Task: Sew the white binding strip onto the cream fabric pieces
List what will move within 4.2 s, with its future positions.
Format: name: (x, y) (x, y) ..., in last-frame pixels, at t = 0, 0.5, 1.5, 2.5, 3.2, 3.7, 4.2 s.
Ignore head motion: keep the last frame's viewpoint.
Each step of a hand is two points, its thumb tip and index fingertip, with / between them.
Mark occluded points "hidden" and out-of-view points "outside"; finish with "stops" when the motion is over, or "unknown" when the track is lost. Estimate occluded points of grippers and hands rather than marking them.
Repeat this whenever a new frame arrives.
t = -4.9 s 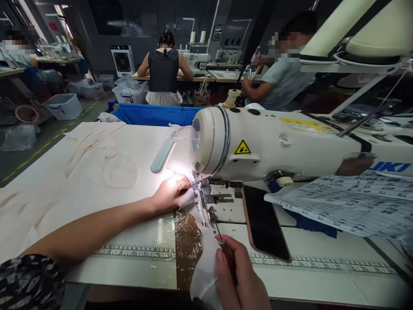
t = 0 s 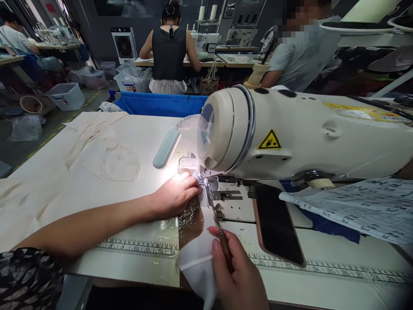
cream fabric piece: (201, 245) (200, 239) (186, 242) (196, 218) stops
wooden-handled awl: (222, 239) (221, 230) (202, 246) (218, 219) stops
left hand: (193, 192)/(198, 194) (195, 197)/(199, 197) (200, 199)/(194, 198) (200, 186)/(195, 189) (200, 186)/(197, 190) (198, 189)/(197, 188) (200, 185)/(194, 189)
right hand: (214, 237)/(208, 229) (212, 228)/(207, 221) (195, 252)/(186, 231) (219, 221)/(213, 210) (221, 221)/(214, 209) (221, 219)/(214, 208) (225, 219)/(215, 209)

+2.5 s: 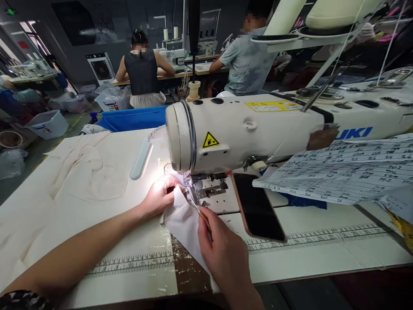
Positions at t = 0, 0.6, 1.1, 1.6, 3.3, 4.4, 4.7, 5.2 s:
cream fabric piece: (185, 220) (183, 219) (183, 221) (183, 220) (193, 248) (191, 231) (188, 227) (182, 220)
wooden-handled awl: (203, 216) (201, 215) (200, 214) (201, 213) (216, 256) (201, 236) (196, 229) (198, 232)
white binding strip: hidden hidden hidden hidden (203, 226) (199, 217) (196, 213) (195, 214)
left hand: (184, 189)/(181, 193) (184, 188)/(182, 193) (183, 192)/(183, 191) (184, 188)/(180, 193) (186, 216)/(191, 199) (186, 223)/(189, 204) (185, 218)/(188, 201) (178, 200)/(183, 194)
right hand: (204, 218)/(198, 209) (204, 217)/(198, 208) (203, 215)/(199, 207) (206, 214)/(200, 207) (219, 268)/(213, 249) (207, 242)/(199, 231) (203, 233)/(195, 225) (198, 232)/(193, 227)

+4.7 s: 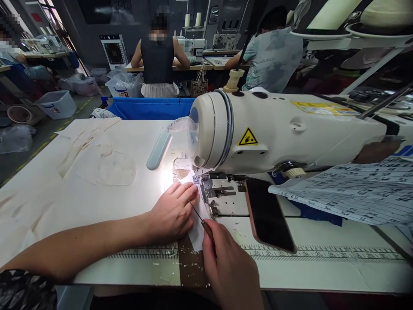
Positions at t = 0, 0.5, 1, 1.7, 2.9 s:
cream fabric piece: (197, 224) (189, 216) (198, 217) (184, 177) (178, 174)
wooden-handled awl: (206, 227) (207, 231) (230, 240) (240, 240) (202, 227)
white binding strip: (206, 211) (205, 212) (214, 241) (215, 245) (202, 204)
left hand: (193, 215)/(197, 198) (188, 196)/(192, 190) (193, 213)/(199, 198) (196, 215)/(200, 198) (193, 204)/(190, 204)
right hand: (214, 233)/(204, 223) (208, 230)/(202, 225) (223, 239)/(218, 230) (231, 239)/(228, 232) (199, 221)/(195, 208)

